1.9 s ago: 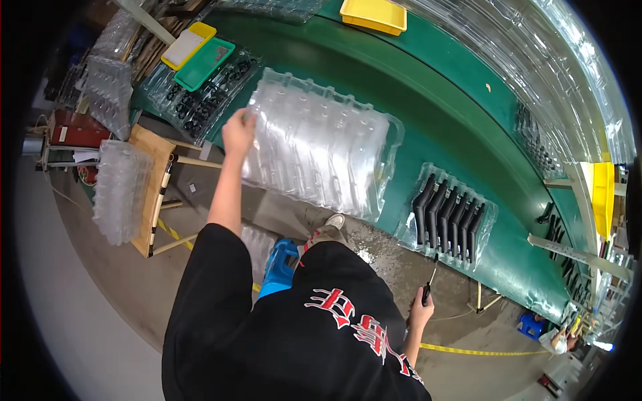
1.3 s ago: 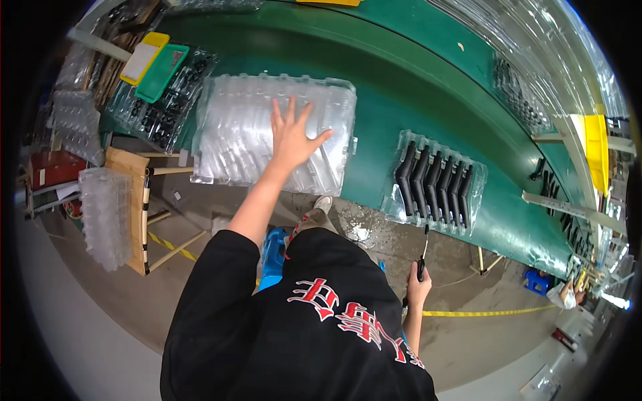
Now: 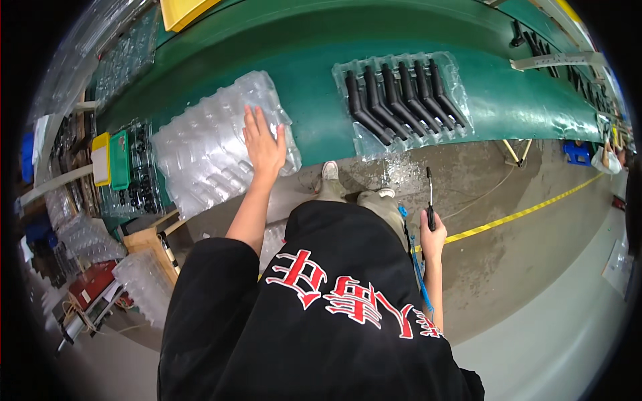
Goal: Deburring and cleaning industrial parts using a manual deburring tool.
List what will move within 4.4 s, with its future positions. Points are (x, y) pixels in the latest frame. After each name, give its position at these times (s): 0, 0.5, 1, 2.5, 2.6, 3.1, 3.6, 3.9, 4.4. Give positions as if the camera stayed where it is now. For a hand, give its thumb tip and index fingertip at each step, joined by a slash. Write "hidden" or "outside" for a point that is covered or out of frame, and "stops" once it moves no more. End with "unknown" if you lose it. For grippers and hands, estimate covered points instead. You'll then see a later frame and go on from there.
stack of clear plastic trays: (223, 143) (400, 227) stops
black air gun with metal nozzle: (431, 214) (446, 244) (434, 266) (503, 260) (504, 266) (489, 286) (470, 298) (466, 296) (465, 292)
black bent plastic handle: (357, 111) (358, 113) (351, 108) (506, 259) (513, 266) (513, 242) (505, 234) (501, 237) (497, 241)
left hand: (286, 128)/(259, 109) (356, 103)/(331, 95) (355, 99)/(327, 85) (498, 243)/(511, 251) (511, 250)/(524, 252) (525, 229)/(522, 231) (513, 225)/(509, 225) stops
right hand: (424, 214)/(425, 217) (439, 243)/(438, 247) (430, 262)/(429, 264) (503, 260)/(502, 253) (504, 267)/(504, 259) (488, 286)/(493, 280) (468, 297)/(474, 293) (465, 296)/(471, 291) (461, 294)/(464, 292)

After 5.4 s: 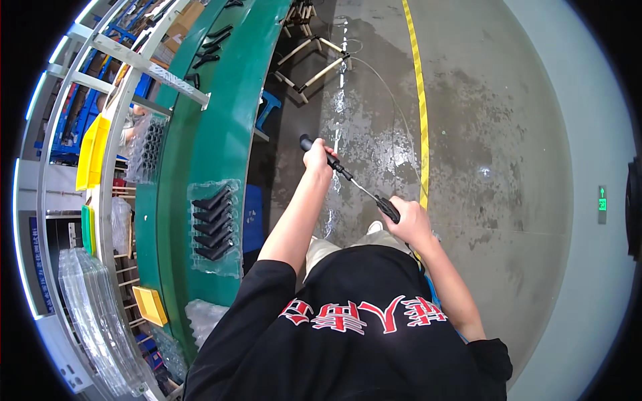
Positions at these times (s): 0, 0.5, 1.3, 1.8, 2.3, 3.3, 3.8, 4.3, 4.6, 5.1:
black air gun with metal nozzle: (386, 207) (382, 215) (381, 184) (401, 184) (375, 236) (372, 234) (370, 243) (369, 238) (369, 235) (371, 214)
black bent plastic handle: (323, 154) (310, 154) (322, 174) (332, 179) (309, 175) (308, 172) (317, 172) (318, 173) (320, 179) (327, 193)
left hand: (322, 143)/(323, 145) (298, 142)/(317, 156) (318, 171)/(326, 187) (327, 178)/(339, 194) (296, 157)/(312, 163) (295, 169)/(312, 177) (304, 168)/(322, 180) (304, 164)/(323, 182) (305, 170)/(324, 188) (317, 183)/(332, 203)
right hand: (387, 215)/(395, 213) (381, 224)/(388, 225) (380, 190)/(388, 195) (394, 191)/(400, 197) (374, 244)/(379, 241) (370, 240)/(380, 240) (371, 251)/(380, 250) unknown

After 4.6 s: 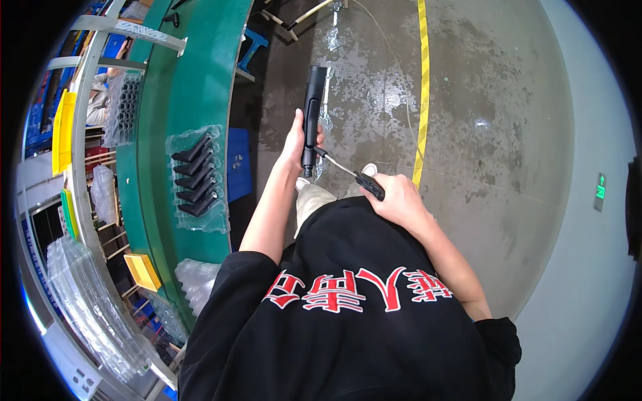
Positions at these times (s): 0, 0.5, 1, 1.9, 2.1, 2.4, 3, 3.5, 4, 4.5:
black air gun with metal nozzle: (368, 183) (371, 160) (387, 142) (399, 166) (391, 169) (419, 173) (392, 180) (385, 175) (380, 182) (376, 173)
black bent plastic handle: (312, 118) (320, 134) (325, 140) (307, 141) (311, 141) (292, 129) (284, 141) (283, 142) (281, 147) (273, 137)
left hand: (295, 108)/(317, 128) (308, 123)/(326, 145) (310, 129)/(329, 155) (321, 155)/(315, 132) (319, 147)/(314, 131) (298, 138)/(293, 125) (285, 149)/(282, 137) (286, 150)/(281, 140) (281, 154)/(278, 143) (270, 107)/(279, 116)
right hand: (368, 193)/(380, 195) (371, 170)/(383, 174) (384, 150)/(394, 155) (388, 175)/(385, 145) (385, 180)/(379, 151) (408, 188)/(405, 161) (386, 190)/(382, 170) (376, 187)/(379, 172) (374, 193)/(372, 175) (367, 181)/(363, 161)

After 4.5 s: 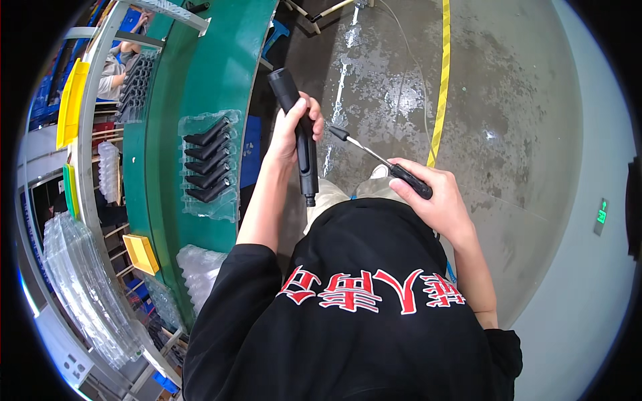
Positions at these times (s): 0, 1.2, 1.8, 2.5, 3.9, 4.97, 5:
black air gun with metal nozzle: (407, 178) (369, 146) (294, 123) (303, 160) (210, 144) (312, 193) (316, 195)
black bent plastic handle: (303, 130) (308, 186) (275, 139) (276, 155) (228, 235) (229, 126) (238, 118)
left hand: (304, 98)/(311, 109) (300, 143)/(333, 194) (292, 167)/(284, 161) (300, 157)/(292, 147) (223, 228)/(227, 227) (217, 109)/(223, 112) (226, 102)/(231, 105)
right hand: (398, 186)/(395, 166) (332, 166)/(335, 125) (265, 138)/(276, 106) (269, 154)/(296, 131) (200, 150)/(205, 128) (304, 206)/(304, 176) (307, 207)/(309, 176)

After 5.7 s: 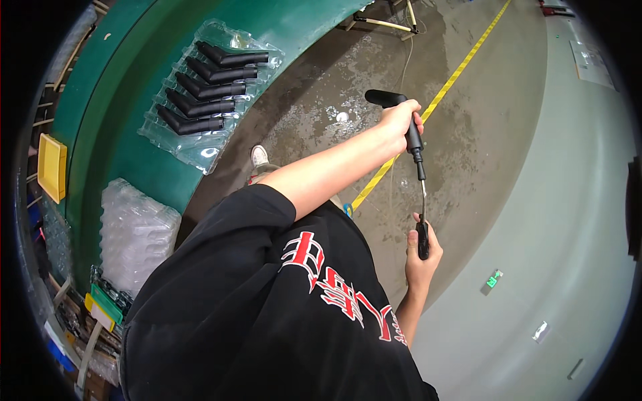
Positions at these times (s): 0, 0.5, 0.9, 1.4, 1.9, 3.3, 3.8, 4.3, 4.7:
black air gun with metal nozzle: (422, 236) (428, 231) (429, 215) (429, 195) (415, 221) (409, 205) (435, 212) (435, 229) (435, 226)
black bent plastic handle: (407, 118) (412, 111) (400, 96) (370, 63) (308, 24) (340, 30) (375, 69) (365, 111) (379, 127)
left hand: (413, 107)/(413, 110) (419, 101)/(418, 105) (405, 85)/(405, 88) (381, 52)/(380, 57) (345, 12)/(343, 18) (367, 34)/(360, 38) (375, 92)/(372, 73) (378, 129)/(370, 118) (393, 140)/(386, 133)
right hand: (410, 232)/(416, 219) (415, 228)/(419, 215) (416, 212)/(419, 199) (414, 188)/(418, 172) (407, 216)/(412, 204) (400, 195)/(403, 185) (436, 203)/(434, 191) (426, 229)/(431, 211) (427, 229)/(431, 212)

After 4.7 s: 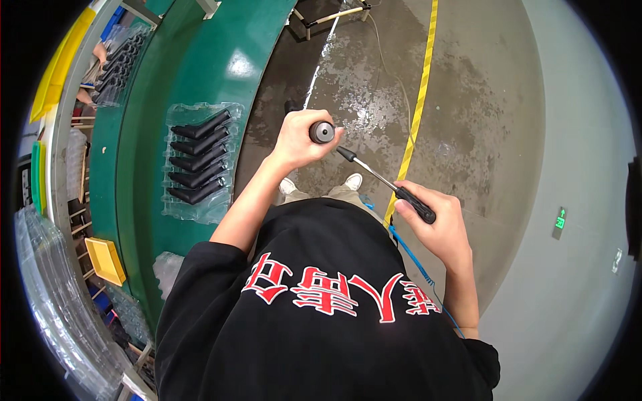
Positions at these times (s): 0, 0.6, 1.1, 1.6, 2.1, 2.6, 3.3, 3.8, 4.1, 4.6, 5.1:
black air gun with metal nozzle: (412, 202) (411, 201) (405, 200) (404, 202) (402, 206) (415, 218) (449, 208) (424, 205) (425, 200) (404, 184) (387, 130)
black bent plastic handle: (317, 131) (319, 138) (317, 142) (316, 142) (313, 131) (316, 104) (360, 107) (340, 124) (332, 111) (291, 138) (296, 109)
left hand: (338, 134)/(326, 133) (335, 146)/(329, 141) (332, 154)/(331, 145) (331, 153)/(328, 145) (298, 72)/(300, 84) (289, 64)/(296, 73) (309, 86)/(320, 88) (307, 91)/(312, 95) (321, 79)/(323, 82) (280, 110)/(285, 113) (282, 80)/(285, 85)
right hand: (403, 208)/(402, 188) (403, 207)/(406, 195) (396, 208)/(400, 199) (396, 205)/(401, 198) (394, 210)/(395, 191) (405, 221)/(409, 204) (438, 213)/(438, 200) (417, 209)/(420, 194) (417, 202)/(421, 189) (399, 191)/(397, 175) (376, 138)/(376, 126)

